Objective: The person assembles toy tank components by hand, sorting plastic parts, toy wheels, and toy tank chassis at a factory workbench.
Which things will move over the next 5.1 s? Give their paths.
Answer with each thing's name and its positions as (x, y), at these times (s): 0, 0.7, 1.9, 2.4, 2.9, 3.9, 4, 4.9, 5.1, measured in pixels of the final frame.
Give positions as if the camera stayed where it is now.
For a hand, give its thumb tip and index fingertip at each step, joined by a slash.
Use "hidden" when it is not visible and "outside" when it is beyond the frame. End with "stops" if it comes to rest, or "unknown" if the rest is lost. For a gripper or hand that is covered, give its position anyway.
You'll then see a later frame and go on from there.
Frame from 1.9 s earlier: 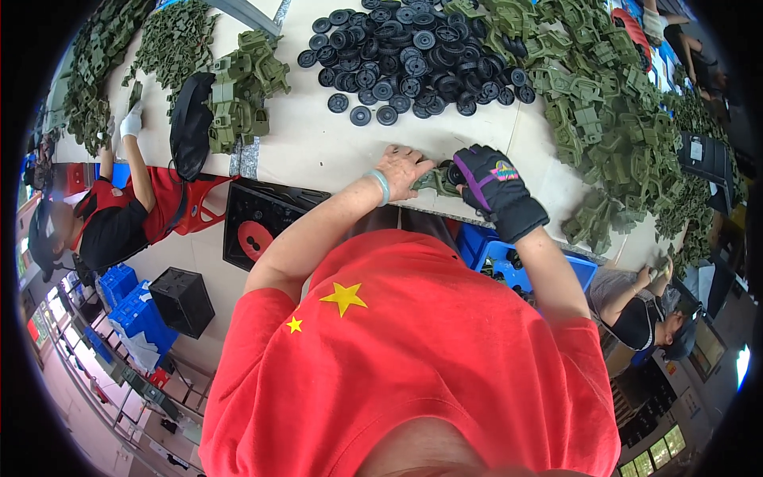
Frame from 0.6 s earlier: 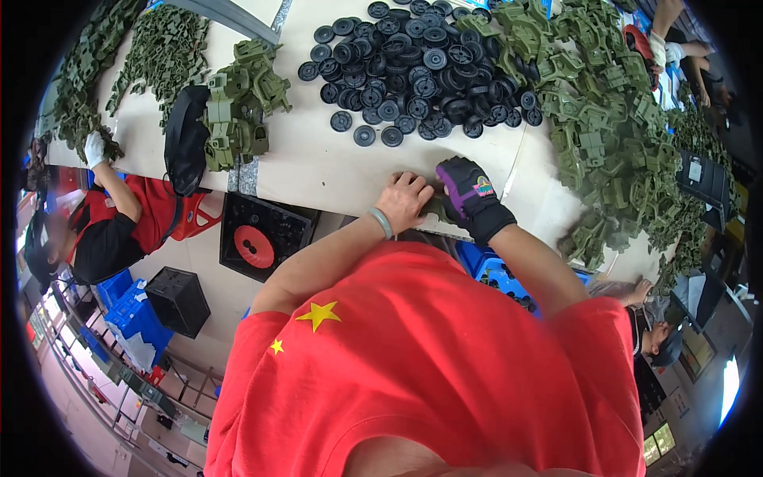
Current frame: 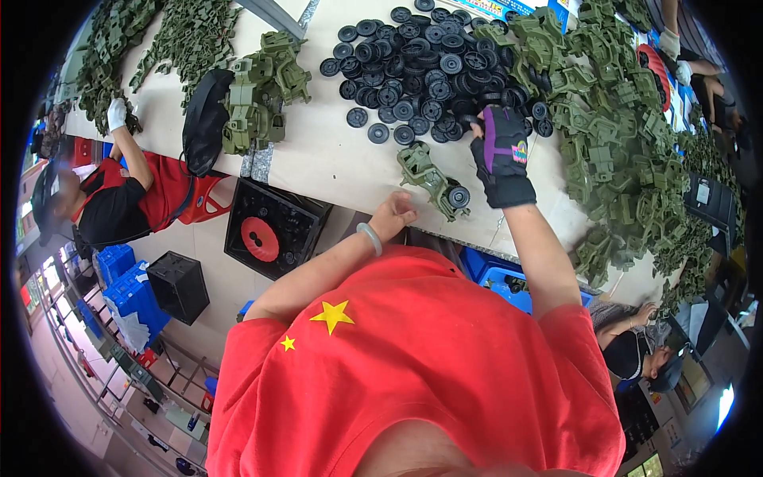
green toy vehicle chassis: (430, 180) (440, 190) (455, 193) (457, 194) (453, 200) (488, 239) (511, 263) hidden hidden
green toy vehicle chassis: (249, 119) (249, 119) (249, 119) (249, 119) (249, 119) (249, 119) (249, 119) (257, 94) (253, 92)
black toy wheel: (459, 197) (435, 229) (449, 229) (456, 230) (448, 238) (485, 269) hidden hidden hidden
black toy wheel: (471, 124) (480, 188) (476, 182) hidden hidden (520, 234) (540, 256) hidden hidden
left hand: (415, 219)/(407, 195) (449, 215)/(423, 178) (459, 215)/(436, 179) (465, 215)/(442, 184) (460, 220)/(435, 190) (499, 252)/(495, 225) (508, 266)/(505, 243) (270, 106)/(231, 92) (266, 100)/(233, 93)
right hand: (478, 127)/(481, 115) (487, 188)/(487, 185) (495, 165)/(504, 148) (447, 149)/(448, 143) (460, 141)/(465, 142) (484, 259)/(492, 233) (509, 284)/(510, 260) (505, 238)/(509, 216) (486, 219)/(491, 200)

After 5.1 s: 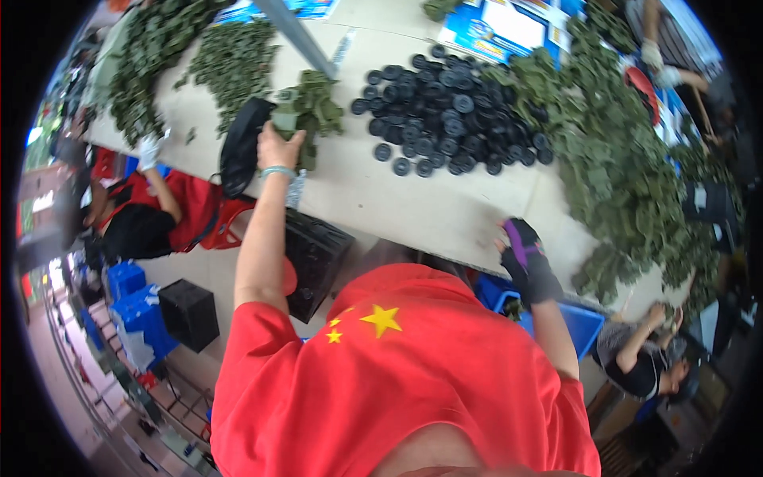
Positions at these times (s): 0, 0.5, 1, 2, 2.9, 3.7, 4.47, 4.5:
green toy vehicle chassis: (290, 125) (381, 177) (445, 212) (454, 221) (451, 225) (447, 228) stops
black toy wheel: hidden hidden (507, 191) (492, 233) (474, 223) hidden hidden hidden
left hand: (302, 133)/(271, 123) (377, 205)/(354, 169) (438, 237)/(431, 201) (443, 233)/(444, 206) (438, 233)/(445, 208) (434, 237)/(441, 216) stops
right hand: (500, 243)/(504, 224) (495, 164)/(505, 162) (508, 197)/(510, 198) (491, 247)/(494, 223) (476, 232)/(481, 213) (470, 208)/(472, 196) stops

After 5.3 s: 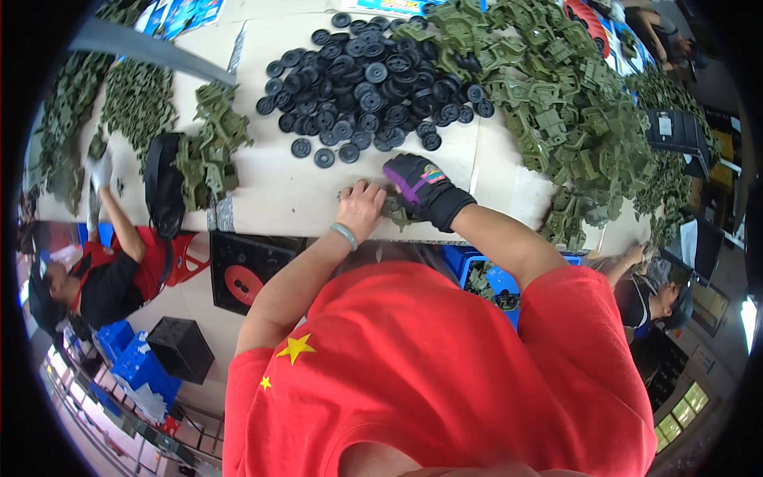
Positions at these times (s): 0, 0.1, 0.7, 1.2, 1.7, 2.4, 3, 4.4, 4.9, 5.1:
green toy vehicle chassis: (391, 207) (393, 210) (391, 210) (423, 190) (416, 185) (413, 190) (412, 191) (400, 200) (409, 186) (412, 186)
black toy wheel: hidden (419, 204) (421, 208) (441, 219) (411, 228) (399, 231) (390, 234) (364, 216) hidden hidden
black toy wheel: (430, 141) (430, 141) (445, 162) (461, 190) (461, 202) (455, 201) (429, 194) (407, 172) hidden hidden
left hand: (379, 218)/(381, 195) (378, 218)/(380, 197) (377, 216)/(389, 193) (405, 201)/(395, 165) (403, 197)/(384, 163) (397, 217)/(399, 165) (401, 217)/(402, 164) (395, 207)/(405, 190) (395, 216)/(402, 173) (392, 211)/(402, 174)
right hand: (394, 186)/(390, 176) (407, 163)/(414, 159) (433, 167)/(440, 157) (456, 212)/(457, 186) (428, 234)/(421, 216) (453, 213)/(457, 196) (429, 207)/(429, 181) (443, 158)/(435, 151) (449, 172)/(449, 176) (440, 147)/(452, 133)

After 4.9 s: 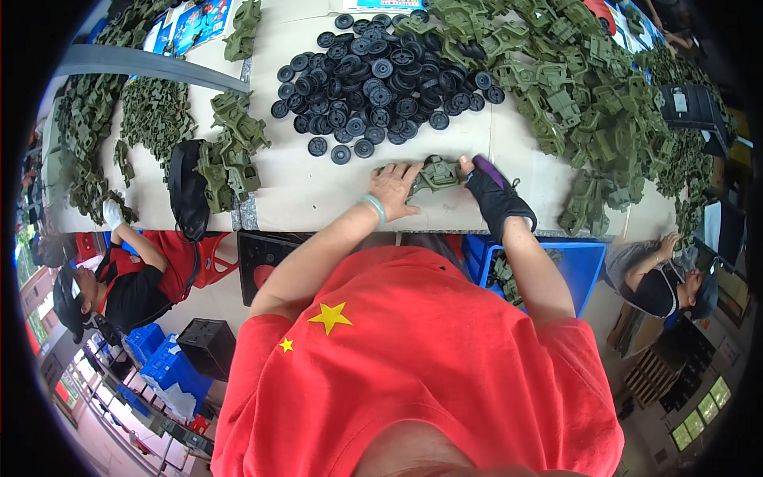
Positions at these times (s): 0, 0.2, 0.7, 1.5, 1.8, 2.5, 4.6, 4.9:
green toy vehicle chassis: (427, 175) (429, 175) (430, 175) (434, 186) stops
black toy wheel: (439, 120) (439, 120) (461, 137) (449, 179) (453, 180) hidden (425, 228) (424, 230)
black toy wheel: hidden hidden hidden hidden hidden hidden (477, 181) (461, 185)
left hand: (415, 206)/(419, 163) (412, 201)/(420, 164) (414, 199)/(416, 162) (417, 206)/(421, 176) (416, 205)/(423, 175) (420, 207)/(424, 180) (448, 207)/(428, 164) (447, 206)/(428, 162)
right hand: (465, 159)/(467, 164) (454, 135)/(465, 120) (471, 137)/(472, 133) (459, 178)/(457, 164) (463, 180)/(461, 164) (434, 160)/(432, 149) (477, 180)/(475, 175) (465, 182)/(462, 176)

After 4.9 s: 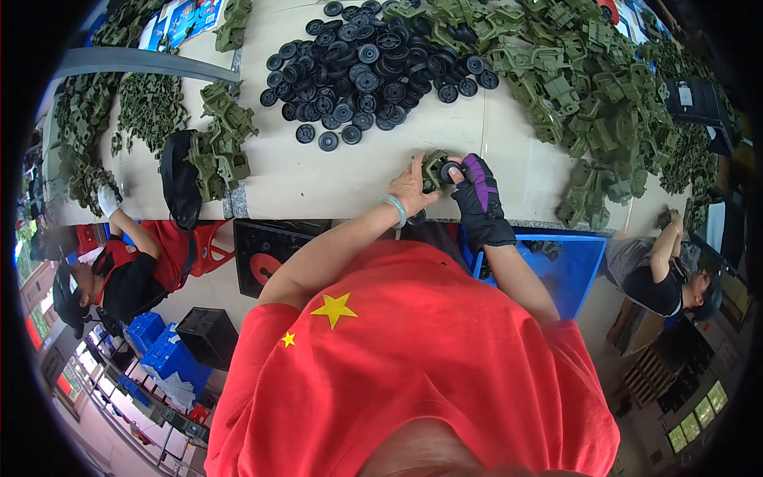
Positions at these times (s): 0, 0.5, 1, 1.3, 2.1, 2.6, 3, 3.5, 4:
green toy vehicle chassis: (430, 178) (432, 176) (426, 180) (428, 183) (432, 194) (526, 282) (528, 279) hidden hidden
green toy vehicle chassis: hidden hidden hidden hidden (553, 123) (553, 123) (546, 120) (465, 164) (421, 159)
left hand: (439, 194)/(419, 149) (438, 195)/(418, 150) (436, 202)/(425, 163) (434, 206)/(424, 167) (431, 213)/(438, 157) (507, 180)/(510, 157) (538, 97)/(515, 100) (453, 169)/(446, 146) (415, 174)/(399, 146)
right hand: (454, 169)/(452, 163) (459, 156)/(467, 141) (420, 144)/(426, 136) (418, 145)/(426, 140) (448, 179)/(452, 166) (543, 296)/(547, 280) (544, 274)/(547, 263) (526, 150)/(533, 130) (489, 97)/(494, 86)

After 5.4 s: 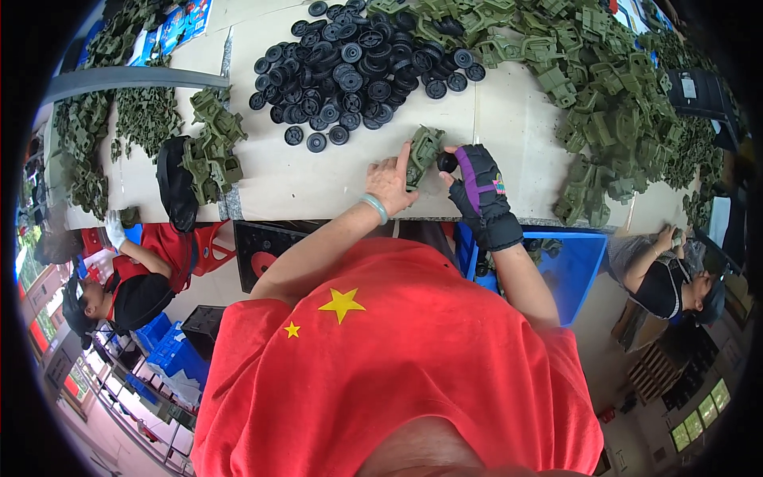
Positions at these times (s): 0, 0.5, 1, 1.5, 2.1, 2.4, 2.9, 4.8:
green toy vehicle chassis: (420, 161) (418, 164) (414, 168) (410, 176) (414, 177) (400, 165) (404, 174) (404, 189)
black toy wheel: (447, 161) (439, 157) (430, 162) (422, 156) (414, 151) (411, 149) hidden hidden
black toy wheel: (436, 88) (436, 88) (436, 88) (436, 88) (436, 88) (436, 89) (449, 111) hidden
left hand: (415, 196)/(405, 140) (418, 196)/(405, 143) (421, 202)/(401, 154) (422, 209)/(409, 172) (424, 210)/(408, 161) (423, 193)/(387, 157) (388, 165)/(417, 152) (403, 198)/(409, 183)
right hand: (448, 174)/(450, 147) (439, 171)/(438, 144) (432, 171)/(434, 138) (407, 137)/(412, 125) (418, 122)/(429, 116) (430, 98)/(447, 88) (470, 138)/(475, 129) (432, 172)/(435, 163)

